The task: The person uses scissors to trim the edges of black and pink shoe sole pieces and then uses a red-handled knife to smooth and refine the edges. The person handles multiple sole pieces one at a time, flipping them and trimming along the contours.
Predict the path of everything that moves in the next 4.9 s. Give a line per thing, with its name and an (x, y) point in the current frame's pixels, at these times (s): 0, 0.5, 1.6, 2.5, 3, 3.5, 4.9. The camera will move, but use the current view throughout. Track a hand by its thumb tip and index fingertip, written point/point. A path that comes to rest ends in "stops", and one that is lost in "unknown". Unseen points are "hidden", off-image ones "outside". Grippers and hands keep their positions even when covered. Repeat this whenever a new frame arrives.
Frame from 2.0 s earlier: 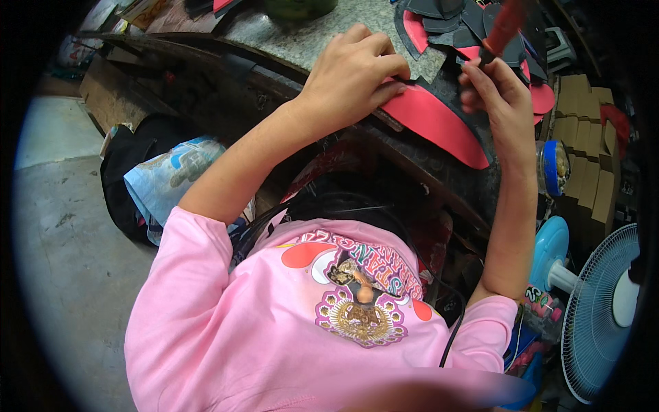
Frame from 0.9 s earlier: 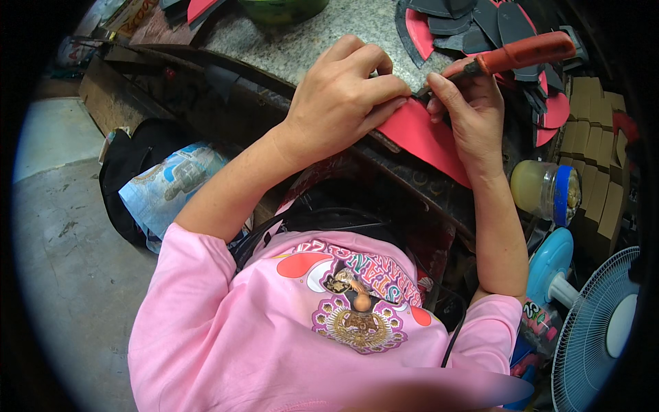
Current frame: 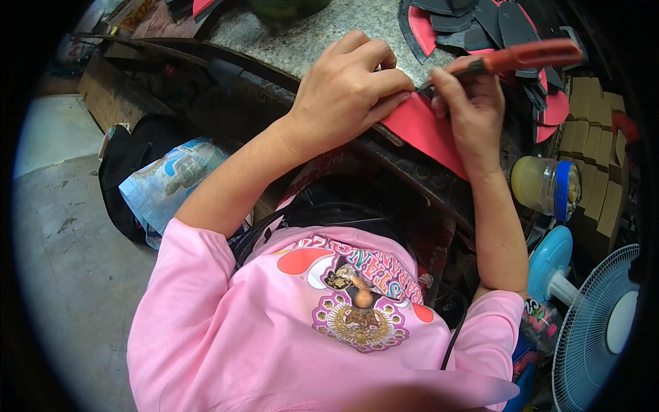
black and pink sole piece: (414, 122) (408, 114) (406, 116) (401, 109) (403, 112) (402, 112) (393, 108)
red-handled knife: (496, 62) (494, 59) (497, 64) (455, 25) (474, 40) (474, 42) (465, 47)
left hand: (400, 95)/(408, 82) (390, 118)/(380, 73) (384, 96)/(386, 79) (389, 93)/(386, 73) (387, 93)/(387, 78) (387, 94)/(386, 78) (373, 98)/(364, 84)
right hand: (434, 72)/(446, 67) (433, 69)/(444, 67) (426, 72)/(439, 67) (401, 61)/(412, 43) (411, 61)/(420, 59) (406, 63)/(416, 58) (397, 66)/(407, 62)

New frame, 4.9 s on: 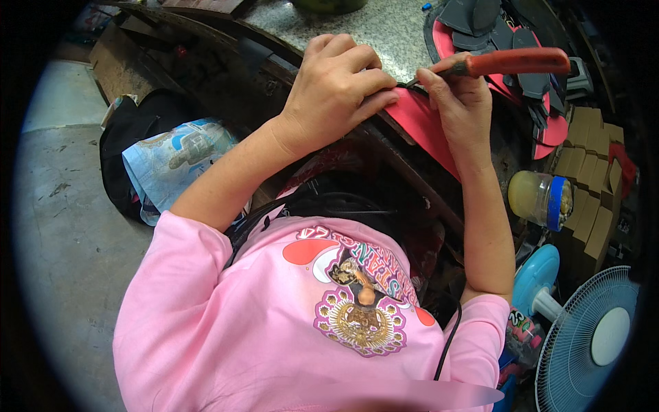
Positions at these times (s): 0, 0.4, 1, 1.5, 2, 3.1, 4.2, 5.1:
black and pink sole piece: (410, 110) (405, 109) (403, 108) (399, 107) (397, 107) (465, 135) (476, 136) (473, 151)
red-handled knife: (482, 65) (469, 67) (484, 67) (472, 69) (469, 67) (511, 66) (529, 87) (512, 86)
left hand: (392, 98)/(386, 84) (386, 97)/(379, 85) (382, 97)/(375, 86) (378, 92)/(371, 79) (377, 95)/(370, 82) (488, 46)/(495, 39) (478, 68)/(480, 71) (481, 63)/(484, 76)
right hand: (418, 73)/(428, 71) (408, 76)/(418, 71) (410, 72)/(421, 69) (400, 78)/(410, 72) (397, 76)/(408, 71) (489, 76)/(475, 66) (506, 84)/(499, 80) (486, 93)/(481, 87)

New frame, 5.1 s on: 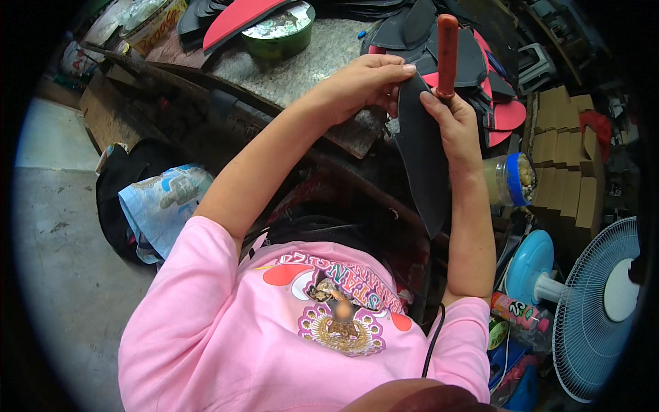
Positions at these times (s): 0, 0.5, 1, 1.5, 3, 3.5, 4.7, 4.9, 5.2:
black and pink sole piece: (422, 149) (423, 142) (422, 142) (424, 138) (422, 142) (423, 138) (418, 136) (411, 132) (414, 131)
red-handled knife: (446, 80) (449, 76) (449, 75) (457, 74) (454, 76) (456, 74) (462, 75) (467, 76) (476, 78)
left hand: (410, 68)/(418, 79) (408, 66)/(410, 78) (409, 69)/(412, 73) (415, 73)/(414, 74) (407, 84)/(414, 89) (408, 89)/(412, 94) (408, 87)/(407, 91) (405, 98)/(398, 91) (405, 94)/(399, 86)
right hand: (423, 93)/(419, 90) (424, 88)/(418, 82) (427, 83)/(422, 81) (434, 81)/(429, 83) (431, 84)/(424, 82) (434, 82)/(429, 79) (436, 81)/(433, 79) (435, 82)/(439, 77) (440, 83)/(445, 81)

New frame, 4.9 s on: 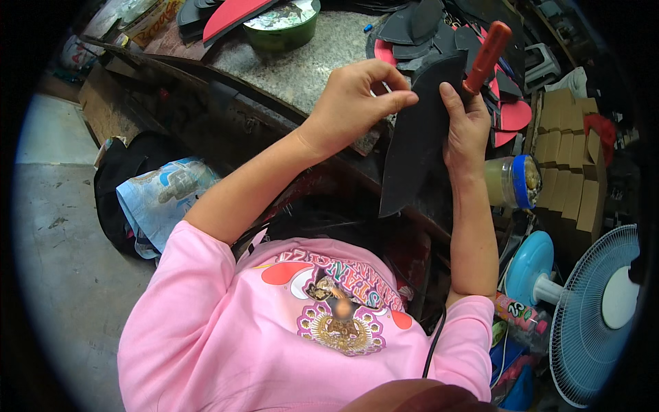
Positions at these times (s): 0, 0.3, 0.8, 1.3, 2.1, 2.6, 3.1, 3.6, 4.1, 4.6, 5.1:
black and pink sole piece: (417, 134) (419, 133) (418, 135) (418, 135) (417, 140) (417, 140) (419, 144) (416, 148) (419, 152) (417, 152) (415, 155)
red-handled knife: (476, 78) (485, 81) (475, 84) (479, 83) (468, 84) (470, 83) (471, 82) (462, 82) (465, 83) (463, 83) (456, 85)
left hand: (412, 99)/(405, 91) (412, 95)/(406, 86) (411, 95)/(403, 90) (413, 92)/(406, 85) (412, 93)/(404, 87) (415, 86)/(409, 81) (420, 85)/(412, 77) (419, 86)/(413, 82) (421, 85)/(416, 82) (426, 83)/(420, 74) (425, 82)/(419, 71)
right hand: (443, 83)/(447, 78) (448, 84)/(453, 82) (442, 88)/(445, 86) (445, 87)/(447, 87) (438, 90)/(440, 91) (442, 88)/(441, 90) (443, 87)/(443, 89) (435, 90)/(436, 88) (436, 90)/(436, 88) (434, 90)/(434, 87) (431, 92)/(430, 85)

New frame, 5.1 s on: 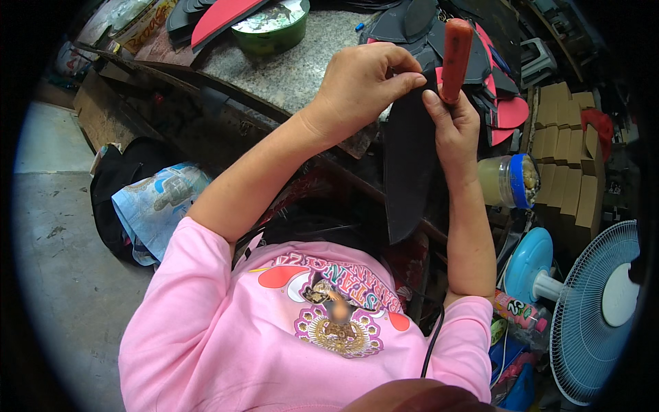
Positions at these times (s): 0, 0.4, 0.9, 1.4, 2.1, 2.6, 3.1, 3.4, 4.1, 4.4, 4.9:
black and pink sole piece: (410, 157) (409, 158) (408, 160) (415, 144) (367, 139) (322, 122) (325, 101) (322, 100) (328, 110) stops
red-handled knife: (451, 83) (449, 84) (447, 84) (466, 76) (466, 80) (399, 76) (476, 84) (472, 19) (427, 39) stops
left hand: (419, 81)/(412, 70) (421, 77)/(422, 76) (431, 72)/(427, 80) (409, 57)/(413, 65) (387, 95)/(374, 89) (349, 64)/(336, 63) (343, 51)/(338, 65) (341, 52)/(338, 70) (343, 71)/(331, 74) (346, 74)/(336, 75) (339, 84)/(340, 76)
right hand: (425, 91)/(424, 84) (423, 94)/(421, 90) (418, 94)/(417, 89) (440, 81)/(438, 81) (431, 90)/(434, 89) (402, 94)/(415, 74) (474, 116)/(492, 94) (490, 56)/(482, 26) (449, 107)/(457, 95) (435, 117)/(445, 95) (493, 179)/(525, 153)

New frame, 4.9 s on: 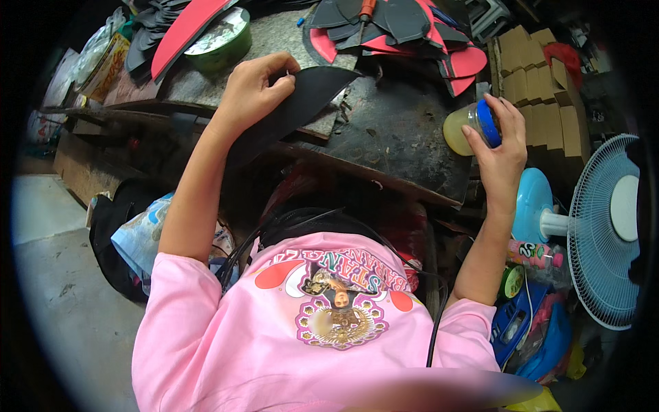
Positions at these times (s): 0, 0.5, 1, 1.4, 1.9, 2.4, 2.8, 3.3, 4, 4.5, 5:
black and pink sole piece: (290, 108) (280, 92) (295, 111) (295, 109) (285, 122) (260, 99) (269, 89) (287, 91) (286, 70) stops
glue jar with blue rim: (474, 128) outside (313, 10) stops
cobbler's hammer: hidden hidden hidden hidden hidden hidden hidden (403, 72) (364, 92) (409, 75) (356, 86)
left hand: (292, 78)/(292, 71) (271, 54)/(279, 57) (306, 77)/(310, 64) (290, 151)/(293, 99) (263, 151)/(273, 126) (234, 122)/(241, 100) (237, 101)/(257, 75) (275, 82)/(284, 60) (277, 64)/(281, 37) (273, 55)/(278, 31) (272, 58)/(280, 36)
right hand: (463, 126)/(486, 91) (317, 6)/outside (412, 73)/(416, 64) (416, 74)/(428, 58) (419, 76)/(427, 56) (355, 133)/(359, 87) (412, 153)/(401, 145) (412, 77)/(433, 66) (387, 107)/(379, 76) (397, 115)/(394, 77) (380, 97)/(374, 71)

